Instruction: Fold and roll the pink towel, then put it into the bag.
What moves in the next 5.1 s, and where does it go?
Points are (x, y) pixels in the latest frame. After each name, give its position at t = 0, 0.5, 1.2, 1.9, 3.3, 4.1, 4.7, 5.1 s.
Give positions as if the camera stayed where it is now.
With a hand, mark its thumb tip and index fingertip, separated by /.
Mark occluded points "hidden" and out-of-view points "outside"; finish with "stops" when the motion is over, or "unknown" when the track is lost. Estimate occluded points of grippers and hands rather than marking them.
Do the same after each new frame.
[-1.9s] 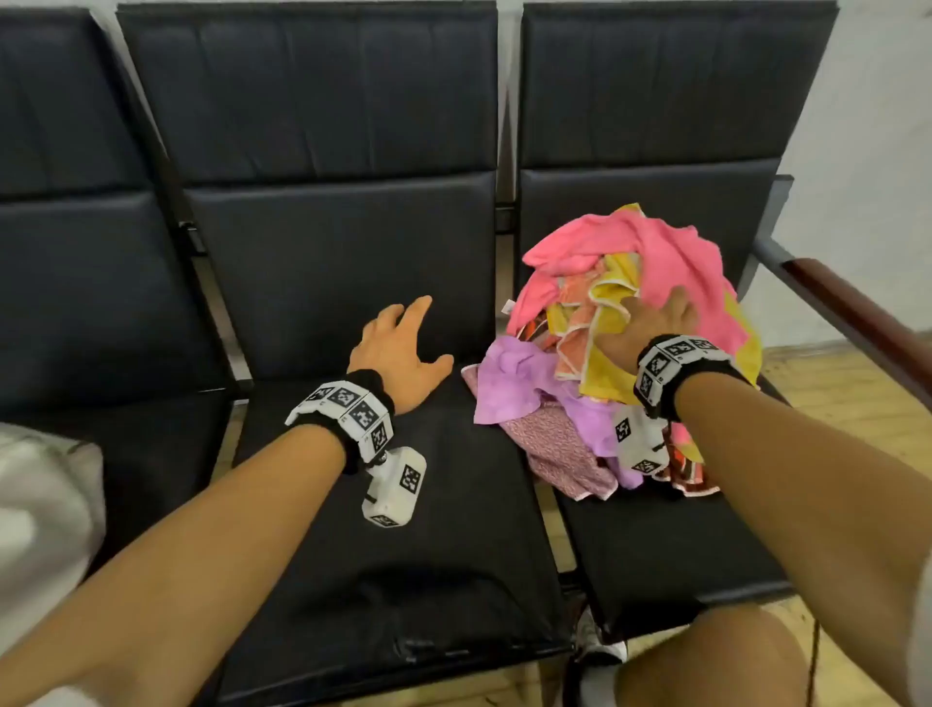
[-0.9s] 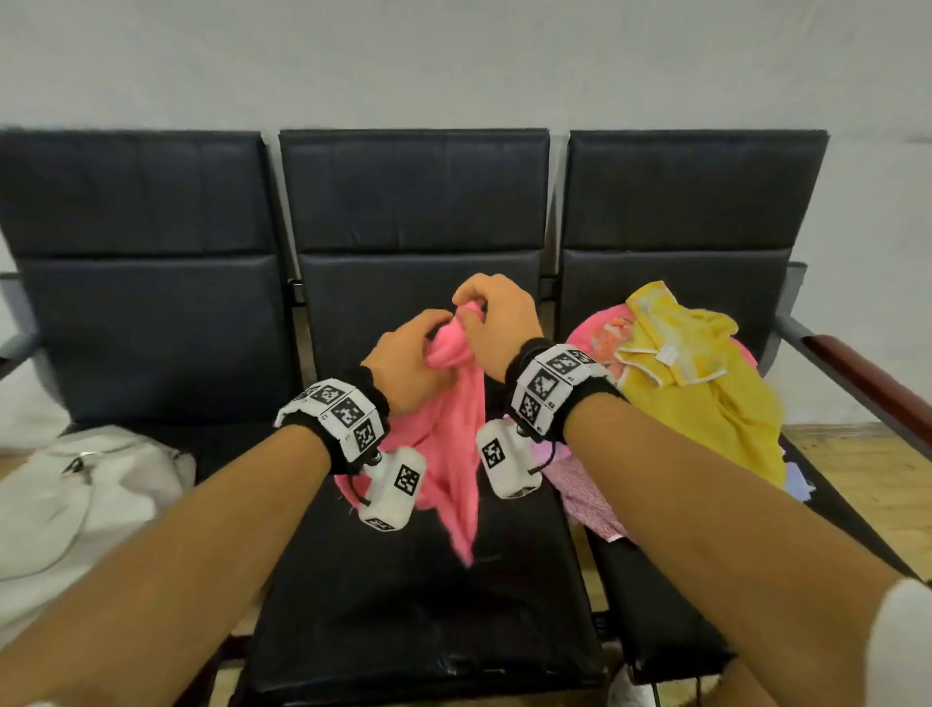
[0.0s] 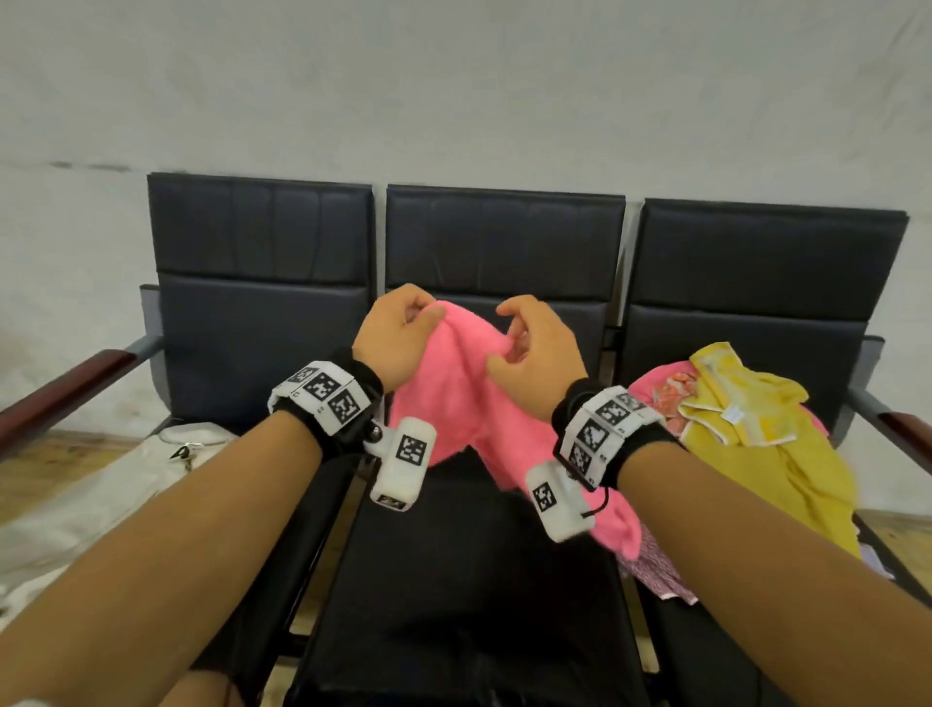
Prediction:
pink towel: (473, 401) (398, 469) (478, 499) (432, 481) (492, 314) (494, 553) (497, 547) (493, 563)
left hand: (438, 306)/(436, 316) (416, 317)/(415, 302) (460, 342)/(469, 343) (378, 334)/(361, 342) (362, 207)/(370, 214) (374, 638)/(367, 645) (372, 610)/(374, 614) (361, 654)/(366, 654)
right hand: (489, 356)/(495, 320) (480, 387)/(469, 385) (463, 352)/(498, 359) (537, 387)/(557, 389) (583, 205)/(581, 195) (562, 664)/(566, 646) (568, 633)/(566, 636) (570, 683)/(568, 688)

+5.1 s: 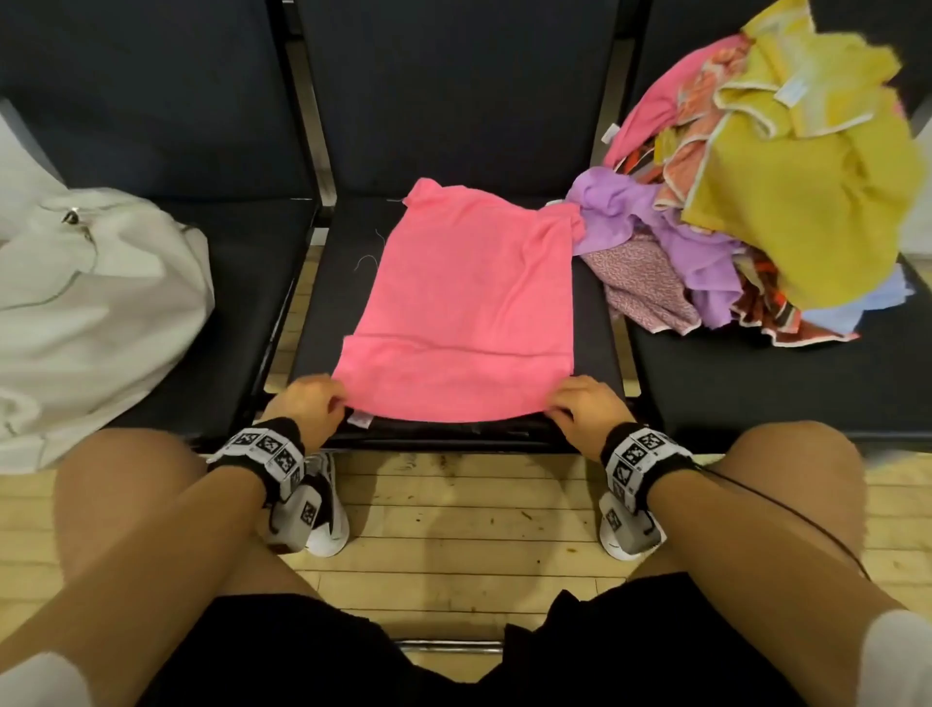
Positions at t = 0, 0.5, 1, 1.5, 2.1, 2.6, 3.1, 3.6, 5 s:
left hand: (336, 403)/(342, 403) (333, 397)/(339, 393) (356, 397)/(363, 385) (399, 421)/(403, 405) (376, 405)/(386, 390) (407, 424)/(412, 412) (387, 411)/(399, 398) (390, 410)/(397, 392) (395, 405)/(397, 402)
right hand: (550, 411)/(549, 415) (549, 413)/(547, 412) (547, 421)/(528, 408) (527, 422)/(517, 413) (538, 413)/(518, 404) (540, 427)/(528, 427) (542, 425)/(531, 418) (551, 433)/(529, 415) (531, 435)/(522, 421)

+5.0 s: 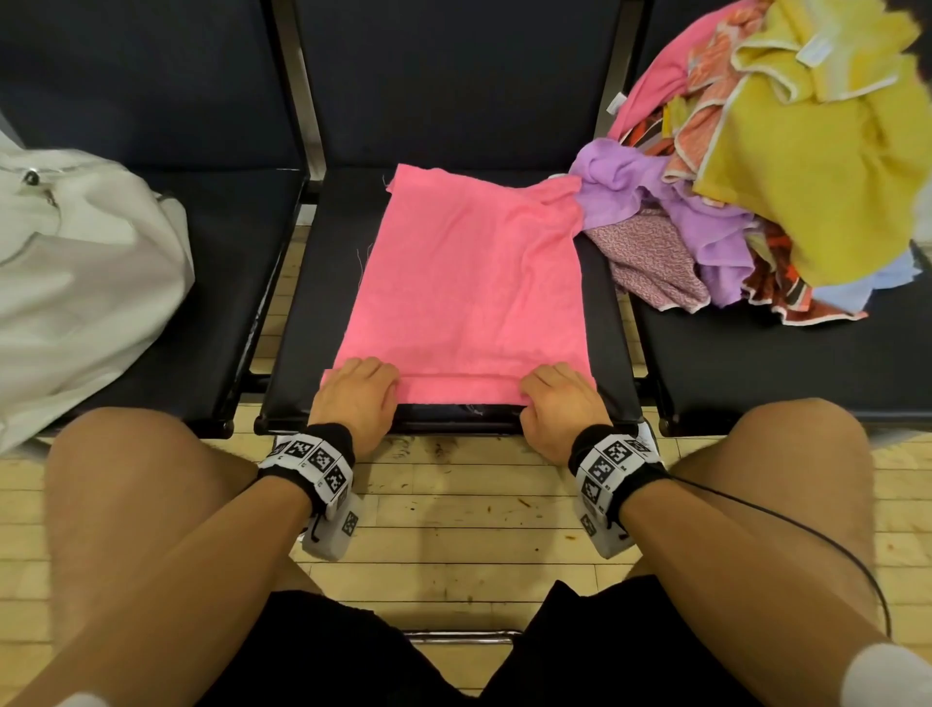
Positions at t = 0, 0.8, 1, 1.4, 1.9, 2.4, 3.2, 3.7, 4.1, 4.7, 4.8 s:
pink towel: (470, 292) (474, 295) (473, 295) (474, 292) (472, 297) (469, 300) (469, 297) (465, 311) (466, 308) (464, 324) (462, 322)
left hand: (392, 384)/(394, 382) (381, 386)/(390, 367) (393, 381)/(394, 379) (387, 382)/(392, 374) (385, 387)/(397, 378) (390, 388)/(397, 372) (396, 391)/(400, 373) (389, 389)/(392, 384) (403, 400)/(402, 378) (400, 385)/(402, 380) (416, 401)/(407, 382)
right hand: (536, 415)/(527, 401) (555, 419)/(527, 395) (529, 415)/(522, 403) (540, 402)/(519, 378) (532, 412)/(525, 402) (535, 395)/(517, 372) (536, 407)/(519, 384) (536, 401)/(526, 396) (534, 414)/(521, 388) (528, 411)/(519, 399) (514, 417)/(512, 398)

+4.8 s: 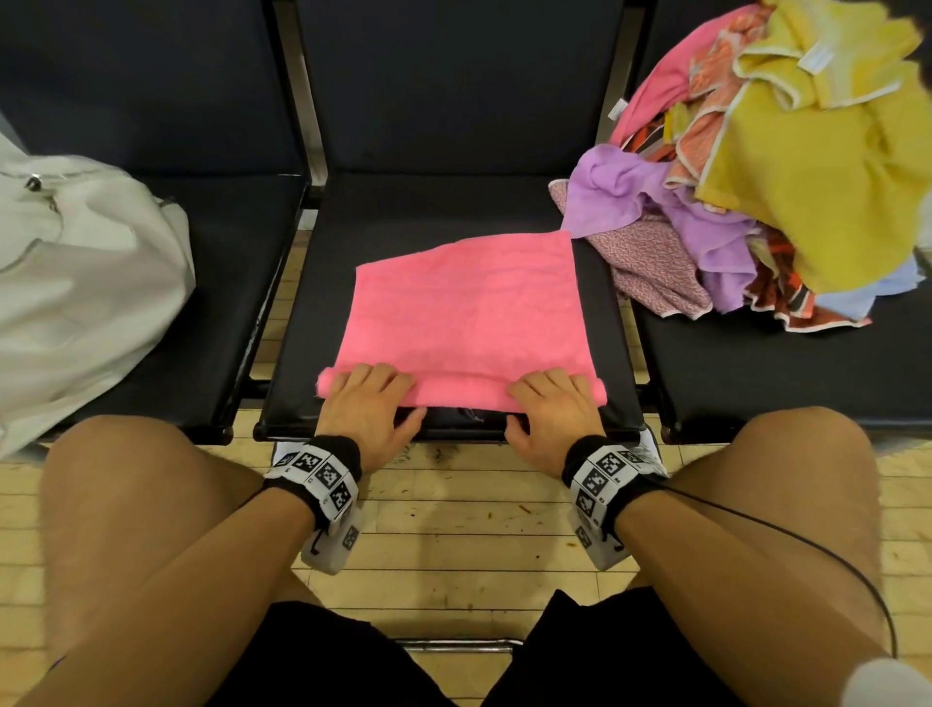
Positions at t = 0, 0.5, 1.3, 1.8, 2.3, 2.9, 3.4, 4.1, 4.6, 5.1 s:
pink towel: (463, 328) (459, 346) (456, 349) (455, 359) (455, 371) (455, 377) (455, 392) (451, 390) (454, 385) (448, 391)
left hand: (417, 407)/(407, 388) (403, 390)/(406, 372) (405, 394)/(406, 382) (400, 406)/(412, 390) (410, 395)/(412, 375) (427, 421)/(411, 392) (412, 391)/(406, 385) (390, 410)/(377, 389) (397, 419)/(407, 369) (420, 415)/(400, 375)
right hand: (515, 423)/(513, 405) (518, 400)/(516, 383) (515, 395)/(513, 377) (529, 403)/(516, 395) (517, 398)/(505, 374) (501, 427)/(504, 398) (517, 402)/(515, 396) (520, 396)/(511, 374) (521, 409)/(510, 376) (509, 398)/(511, 375)

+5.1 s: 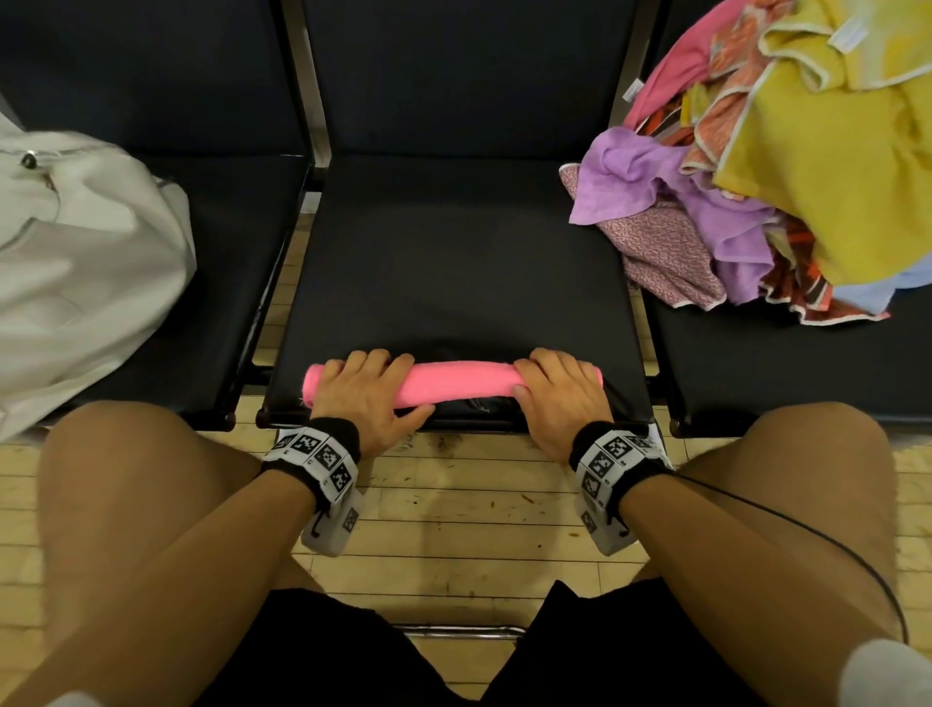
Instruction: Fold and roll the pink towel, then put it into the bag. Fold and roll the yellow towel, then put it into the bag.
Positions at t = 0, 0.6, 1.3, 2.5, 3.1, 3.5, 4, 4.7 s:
pink towel: (454, 380) (390, 302) (70, 159) (71, 258) (89, 202) stops
white bag: (82, 274) (82, 274) (82, 274) (41, 302) (96, 309) (92, 311) (75, 299) (75, 299)
purple towel: (674, 197) (674, 197) (674, 197) (674, 197) (674, 197) (674, 197) (674, 197) (620, 193)
left hand: (425, 404)/(405, 363) (296, 319)/(294, 299) outside outside outside outside (195, 66)/outside (552, 134)/(530, 54)
right hand: (516, 389)/(519, 365) (494, 307)/(455, 271) (64, 95)/(46, 45) (110, 211)/outside (98, 172)/(85, 122) (13, 153)/(7, 95) (219, 44)/outside (693, 172)/(713, 132)

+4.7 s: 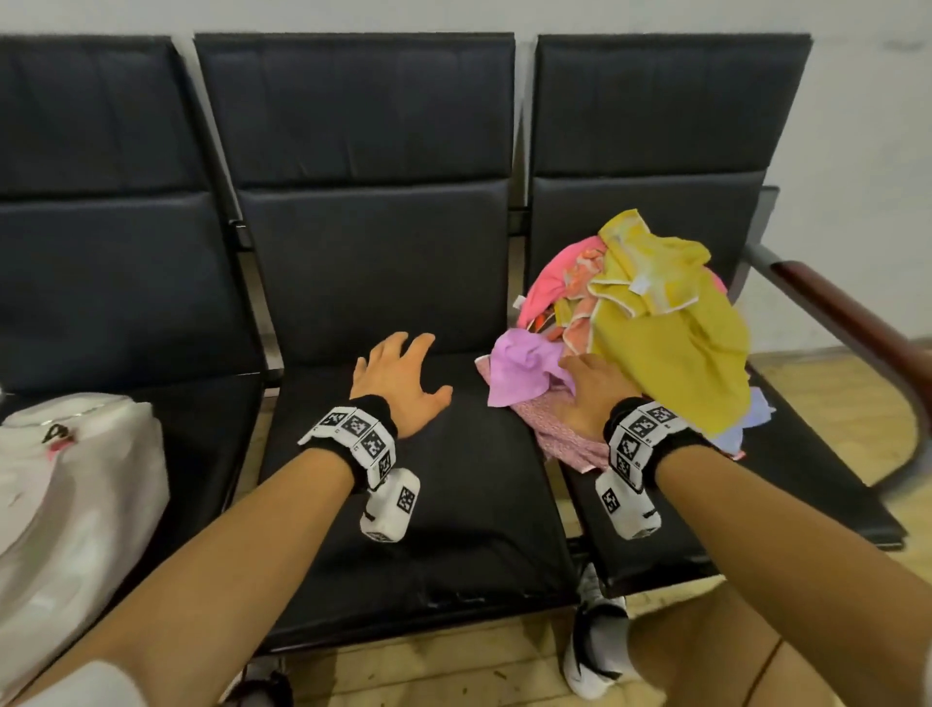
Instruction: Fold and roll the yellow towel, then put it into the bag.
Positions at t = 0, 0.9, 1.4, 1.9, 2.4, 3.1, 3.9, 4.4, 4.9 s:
yellow towel: (673, 321) (639, 320) (540, 347) (312, 442) (332, 445) (350, 447) (360, 432) (308, 236) (379, 386)
purple towel: (527, 367) (515, 353) (612, 408) stops
left hand: (449, 386)/(426, 331) (524, 408)/(511, 335) (371, 341)/(375, 347) (193, 300)/(206, 323) (207, 341)/(200, 338) (239, 376)/(220, 400) (225, 362)/(227, 384) (11, 20)/(18, 7) (262, 445)/(278, 437)
right hand: (555, 395)/(565, 361) (539, 370)/(534, 365) (378, 381)/(406, 350) (361, 388)/(349, 356) (378, 326)/(381, 341) (446, 349)/(438, 354) (451, 323)/(448, 327) outside (469, 379)/(467, 388)

